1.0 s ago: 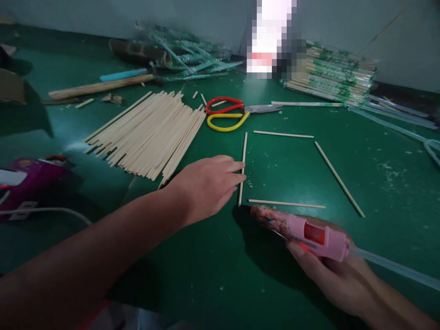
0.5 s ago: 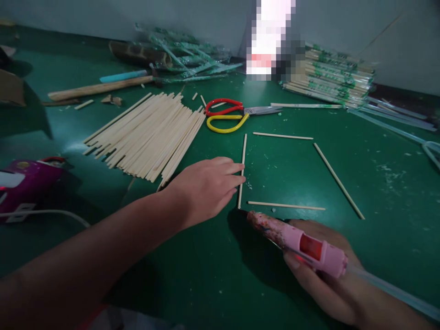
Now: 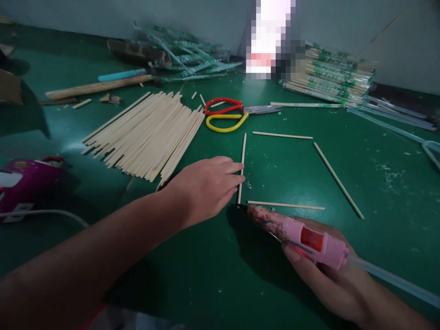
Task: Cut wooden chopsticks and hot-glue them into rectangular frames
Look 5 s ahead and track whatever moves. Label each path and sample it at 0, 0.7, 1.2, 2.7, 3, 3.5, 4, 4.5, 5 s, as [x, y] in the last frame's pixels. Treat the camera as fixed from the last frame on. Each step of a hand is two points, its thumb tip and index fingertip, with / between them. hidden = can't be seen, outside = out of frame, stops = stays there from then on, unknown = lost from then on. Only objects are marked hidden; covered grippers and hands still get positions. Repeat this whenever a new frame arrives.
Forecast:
pink hot glue gun: [302, 237] [307, 230] [312, 230] [308, 237] stops
right hand: [284, 241]/[276, 242] [290, 239]/[274, 233] [295, 238]/[279, 239] [291, 244]/[270, 228] [290, 241]/[292, 256] [289, 241]/[291, 254] [290, 241]/[283, 247] [289, 241]/[280, 247] [289, 241]/[290, 258]

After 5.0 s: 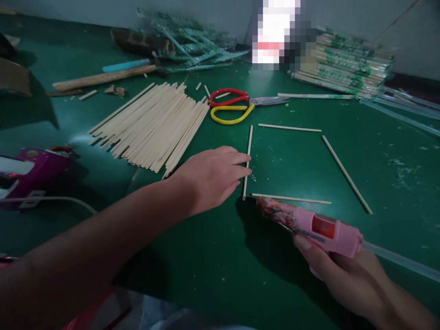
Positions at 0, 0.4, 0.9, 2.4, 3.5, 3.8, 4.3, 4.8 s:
pink hot glue gun: [315, 227] [313, 227] [310, 230] [364, 218] outside stops
cut wooden chopstick: [291, 199] [291, 199] [291, 199] [291, 199] [291, 199] [292, 200] [305, 209] [291, 212]
right hand: [294, 232]/[294, 249] [292, 235]/[296, 253] [292, 234]/[284, 239] [353, 245]/[321, 239] [340, 226]/[336, 211] [300, 203]/[297, 206] [318, 218]/[300, 206] [303, 215]/[288, 212]

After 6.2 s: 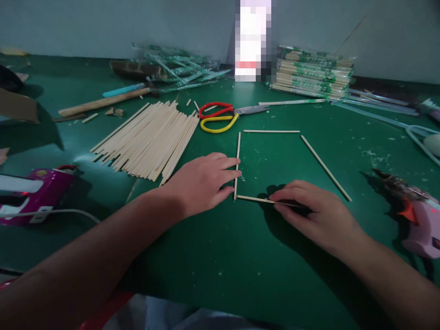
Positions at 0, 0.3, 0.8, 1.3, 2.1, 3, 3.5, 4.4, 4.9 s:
right hand: [278, 204]/[269, 201] [279, 204]/[267, 202] [278, 203]/[267, 201] [277, 204]/[266, 201] [273, 202]/[266, 200] [277, 202]/[273, 204] [276, 204]/[272, 199] [292, 204]/[288, 201] [284, 202]/[279, 204]

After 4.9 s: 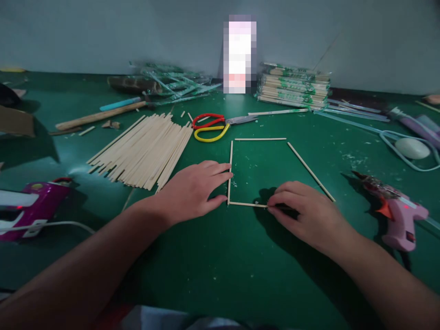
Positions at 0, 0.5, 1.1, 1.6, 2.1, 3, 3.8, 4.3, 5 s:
pink hot glue gun: [397, 206] [397, 206] [397, 206] [408, 204] [377, 170] [314, 101] [271, 131] [266, 135] [266, 136]
left hand: [226, 197]/[236, 176] [225, 198]/[236, 173] [225, 180]/[230, 160] [222, 177]/[228, 160] [222, 160]/[225, 152] [249, 140]/[247, 141] [232, 158]/[234, 149] [232, 160]/[232, 154] [232, 159]/[232, 153]
right hand: [273, 206]/[269, 208] [325, 179]/[326, 157] unknown

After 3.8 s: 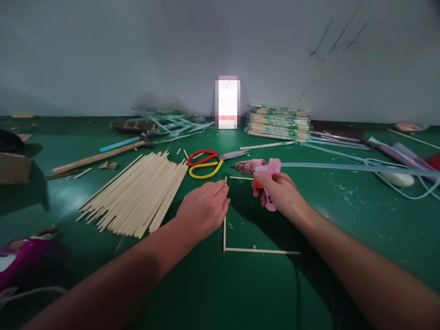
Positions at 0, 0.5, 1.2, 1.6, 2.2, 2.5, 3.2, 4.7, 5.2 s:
right hand: [254, 174]/[254, 189] [252, 178]/[256, 195] [251, 180]/[257, 197] [250, 182]/[257, 197] [251, 181]/[259, 199] [251, 182]/[260, 200] [251, 180]/[258, 199] [265, 171]/[254, 181] [264, 173]/[254, 183]

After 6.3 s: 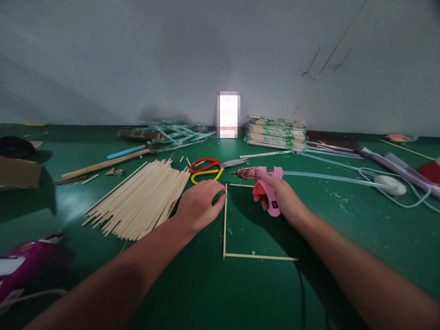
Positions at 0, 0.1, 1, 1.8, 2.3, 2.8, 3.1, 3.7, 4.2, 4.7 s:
pink hot glue gun: [265, 179] [261, 186] [258, 184] [257, 185] [258, 185] [257, 186] [257, 186] [261, 183] [257, 185] [257, 186]
right hand: [261, 174]/[255, 193] [262, 175]/[255, 192] [252, 185]/[256, 202] [250, 186]/[255, 202] [250, 186]/[258, 204] [250, 186]/[257, 204] [250, 186]/[256, 204] [255, 184]/[257, 203] [250, 186]/[259, 203] [251, 186]/[259, 204]

